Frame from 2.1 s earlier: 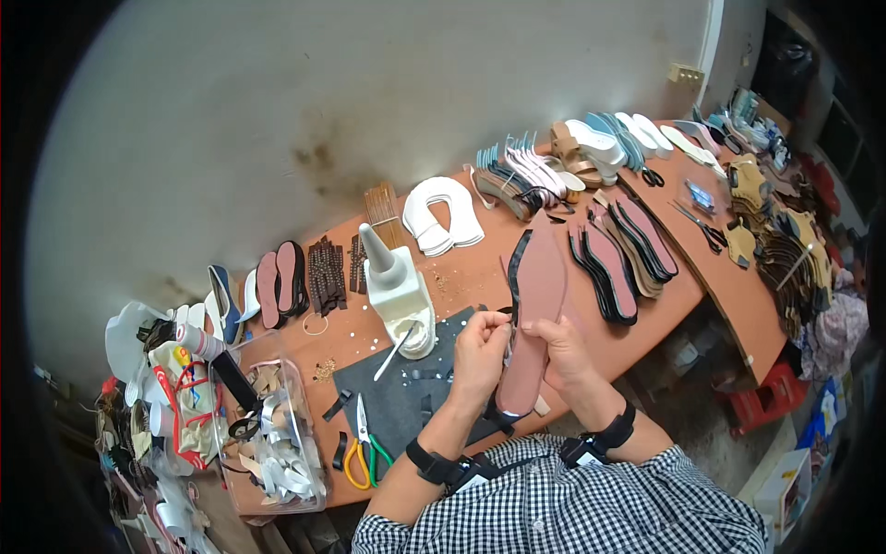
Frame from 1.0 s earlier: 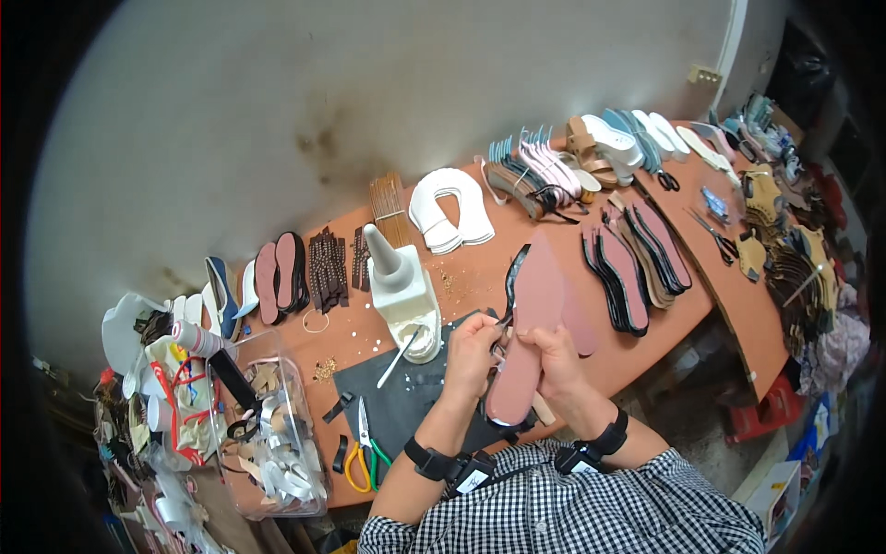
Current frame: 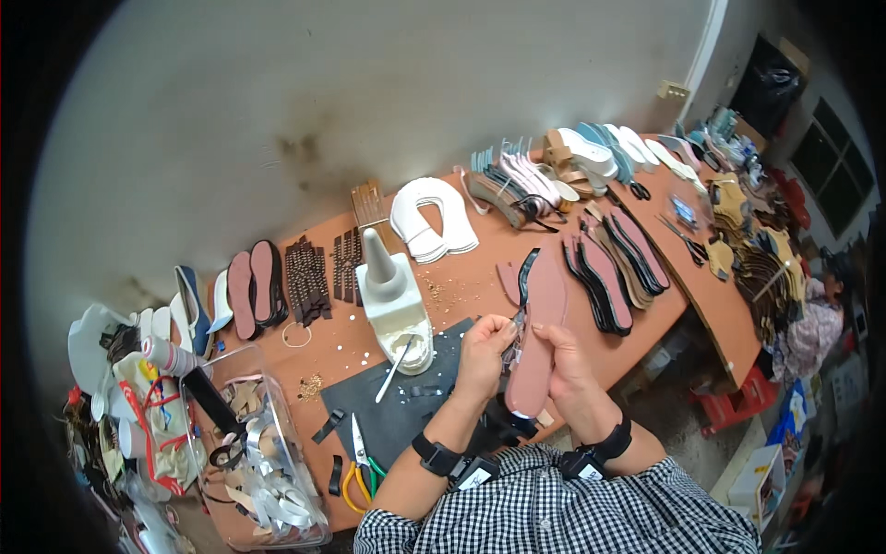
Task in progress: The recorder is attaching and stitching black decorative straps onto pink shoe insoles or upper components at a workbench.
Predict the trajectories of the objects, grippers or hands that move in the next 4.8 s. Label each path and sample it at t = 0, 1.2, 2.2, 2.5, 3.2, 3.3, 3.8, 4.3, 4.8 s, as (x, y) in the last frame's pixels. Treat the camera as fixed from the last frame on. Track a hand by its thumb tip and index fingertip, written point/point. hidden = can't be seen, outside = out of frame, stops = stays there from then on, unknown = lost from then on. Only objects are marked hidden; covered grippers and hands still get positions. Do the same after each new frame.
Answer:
pink pointed insole: (540, 324) (546, 317) (547, 318) (560, 305) (574, 308) (576, 308) (584, 308) (598, 296) (589, 285)
black edging strap: (521, 313) (525, 310) (528, 318) (544, 317) (556, 323) (559, 323) (565, 324) (575, 309) (568, 298)
left hand: (512, 324)/(514, 330) (521, 335)/(523, 324) (529, 356)/(535, 347) (533, 344)/(535, 333) (534, 355)/(540, 349) (534, 358)/(540, 351) (531, 375)/(534, 369) (534, 366)/(528, 363) (533, 350)/(521, 350)
right hand: (537, 325)/(530, 316) (539, 324)/(538, 310) (535, 326)/(532, 323) (549, 312)/(549, 307) (564, 308)/(561, 306) (569, 305)/(566, 304) (574, 308)/(567, 308) (586, 295)/(580, 300) (580, 280)/(573, 281)

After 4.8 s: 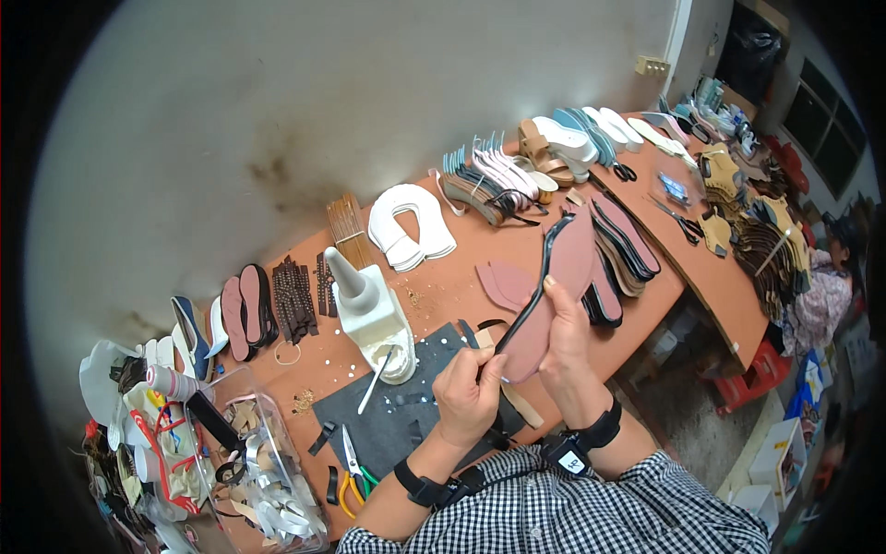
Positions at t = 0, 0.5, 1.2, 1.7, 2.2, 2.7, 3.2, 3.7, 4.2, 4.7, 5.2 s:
pink pointed insole: (558, 283) (542, 279) (528, 300) (509, 318) (502, 318) (504, 331) (515, 326) (509, 327) (509, 321) (515, 323) (524, 320)
black edging strap: (536, 298) (514, 292) (507, 323) (480, 336) (476, 329) (481, 328) (492, 329) (484, 327) (483, 321) (489, 324) (499, 322)
left hand: (502, 355)/(490, 356) (481, 350)/(473, 352) (453, 399)/(453, 395) (481, 369)/(464, 349) (482, 351)/(474, 342) (478, 352)/(478, 353) (487, 350)/(480, 355) (472, 348)/(475, 352) (483, 336)/(479, 344) (481, 336)/(485, 339) (486, 346)/(484, 341)
right hand: (549, 277)/(543, 278) (517, 282)/(510, 288) (516, 314)/(503, 306) (497, 352)/(489, 330) (496, 360)/(487, 340) (490, 347)/(493, 327) (498, 345)/(505, 330) (490, 344)/(495, 329) (489, 345)/(494, 330) (494, 339)/(499, 323) (513, 334)/(509, 325)

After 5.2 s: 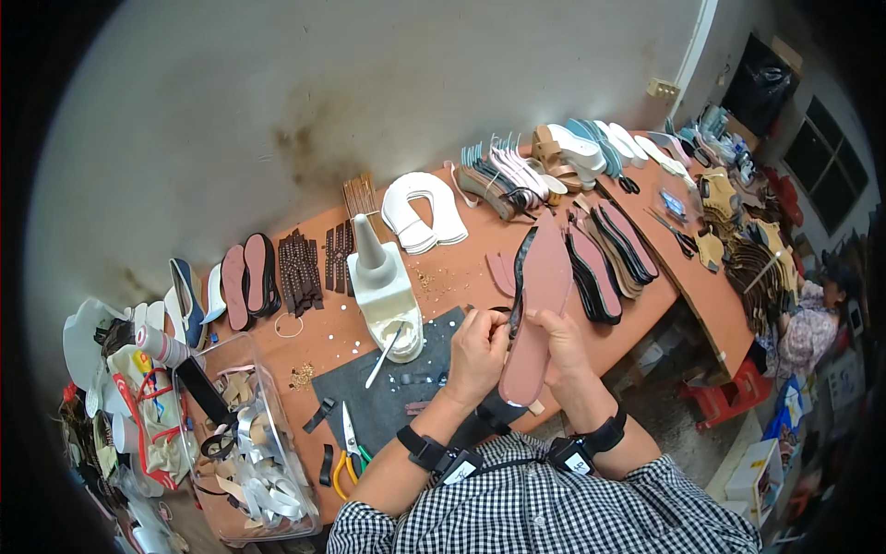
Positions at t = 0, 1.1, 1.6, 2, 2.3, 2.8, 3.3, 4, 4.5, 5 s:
pink pointed insole: (541, 302) (548, 307) (556, 305) (558, 305) (555, 310) (554, 312) (568, 308) (588, 311) stops
black edging strap: (518, 302) (528, 307) (536, 309) (536, 306) (536, 308) (534, 314) (549, 317) (566, 322) stops
left hand: (503, 324)/(501, 320) (516, 343)/(521, 323) (521, 352)/(533, 323) (526, 362)/(535, 335) (525, 309)/(520, 316) (522, 321)/(527, 336) (530, 346)/(532, 355) (545, 352)/(542, 357) (555, 347)/(548, 357) (550, 345)/(546, 357)
right hand: (531, 314)/(527, 305) (540, 316)/(536, 305) (545, 313)/(537, 309) (540, 315)/(536, 316) (541, 318)/(539, 309) (538, 327)/(537, 318) (554, 315)/(554, 306) (571, 317)/(570, 308) (574, 311)/(565, 311) (580, 310)/(564, 309)

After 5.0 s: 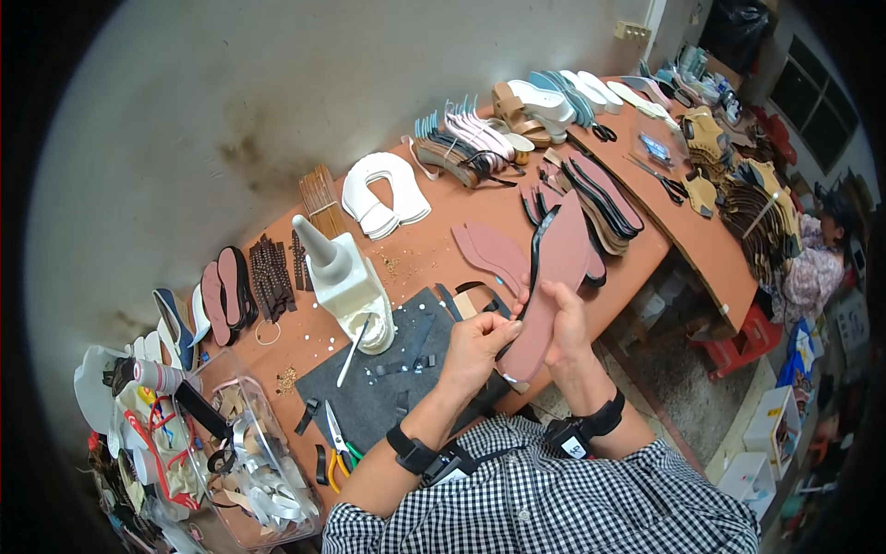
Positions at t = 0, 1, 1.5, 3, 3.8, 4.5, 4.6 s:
pink pointed insole: (551, 281) (480, 301) (492, 292) (540, 265) (540, 260) (482, 263) (483, 264)
black edging strap: (530, 291) (462, 305) (471, 301) (515, 280) (520, 262) (456, 296) (451, 297)
left hand: (517, 323)/(515, 337) (428, 346)/(436, 346) (469, 316)/(472, 322) (473, 331)/(474, 328) (474, 313)/(470, 322) (439, 345)/(426, 331) (435, 354)/(416, 333)
right hand: (548, 280)/(530, 281) (475, 310)/(466, 306) (483, 311)/(473, 304) (525, 256)/(524, 257) (508, 277)/(507, 276) (461, 274)/(455, 281) (459, 276)/(451, 285)

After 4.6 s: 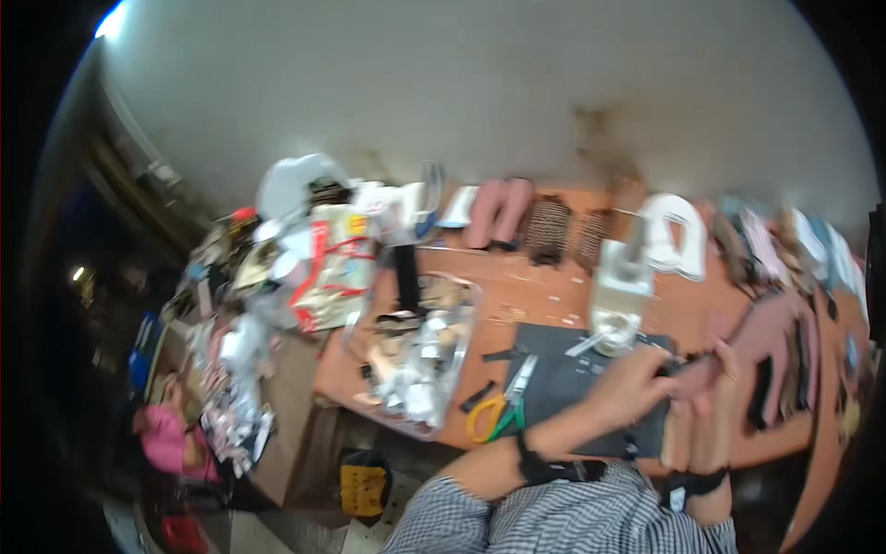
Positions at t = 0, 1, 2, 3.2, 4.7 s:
pink pointed insole: (741, 346) (760, 353) (772, 370) (730, 346) (696, 409)
black edging strap: (706, 353) (736, 356) (751, 363) (717, 335) (698, 343)
left hand: (669, 384)/(665, 360) (677, 368)/(678, 340) (702, 375)/(696, 381) (677, 349)/(673, 353) (680, 341)/(680, 345)
right hand: (719, 343)/(709, 345) (740, 359)/(736, 352) (754, 366)/(751, 361) (703, 384)/(695, 386) (690, 367)/(688, 357)

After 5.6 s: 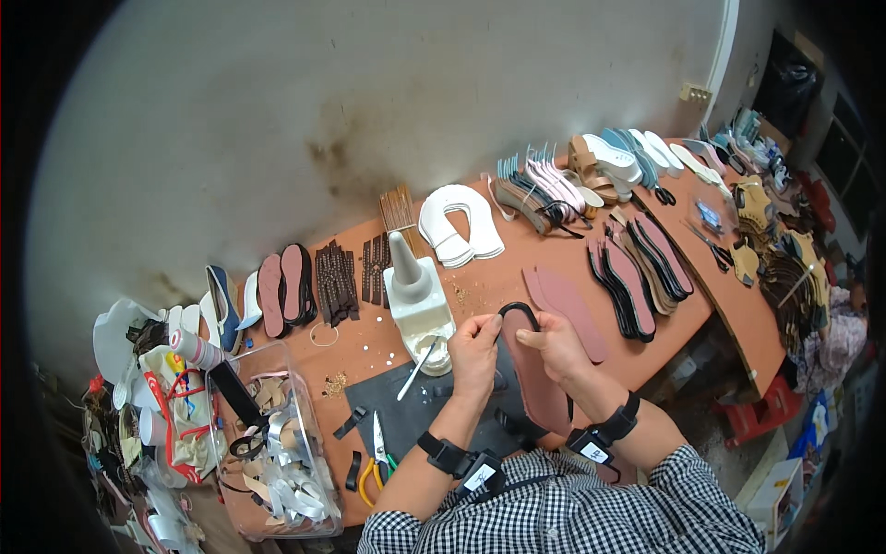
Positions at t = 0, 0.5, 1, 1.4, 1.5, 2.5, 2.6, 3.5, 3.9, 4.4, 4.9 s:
pink pointed insole: (539, 371) (538, 364) (531, 362) (524, 362) (523, 363) (526, 362) (525, 363) (530, 350) (540, 352) (539, 356) (555, 344)
black edging strap: (515, 306) (524, 294) (520, 290) (520, 290) (520, 289) (534, 281) (534, 282) (551, 263) (569, 267) (569, 265) (588, 256)
left hand: (496, 317)/(498, 319) (502, 318)/(503, 319) (502, 315)/(503, 318) (504, 317)/(509, 319) (503, 317)/(509, 318) (517, 323)/(516, 327) (519, 322)/(516, 328) (519, 326)/(520, 328) (524, 341)/(522, 339) (525, 335)/(527, 338) (531, 346)/(530, 344)
right hand: (517, 330)/(513, 325) (527, 323)/(523, 313) (522, 316)/(521, 307) (520, 315)/(519, 307) (519, 314)/(519, 306) (528, 302)/(530, 295) (525, 304)/(528, 297) (529, 314)/(526, 306) (542, 312)/(542, 309) (532, 331)/(528, 324) (550, 319)/(548, 316)

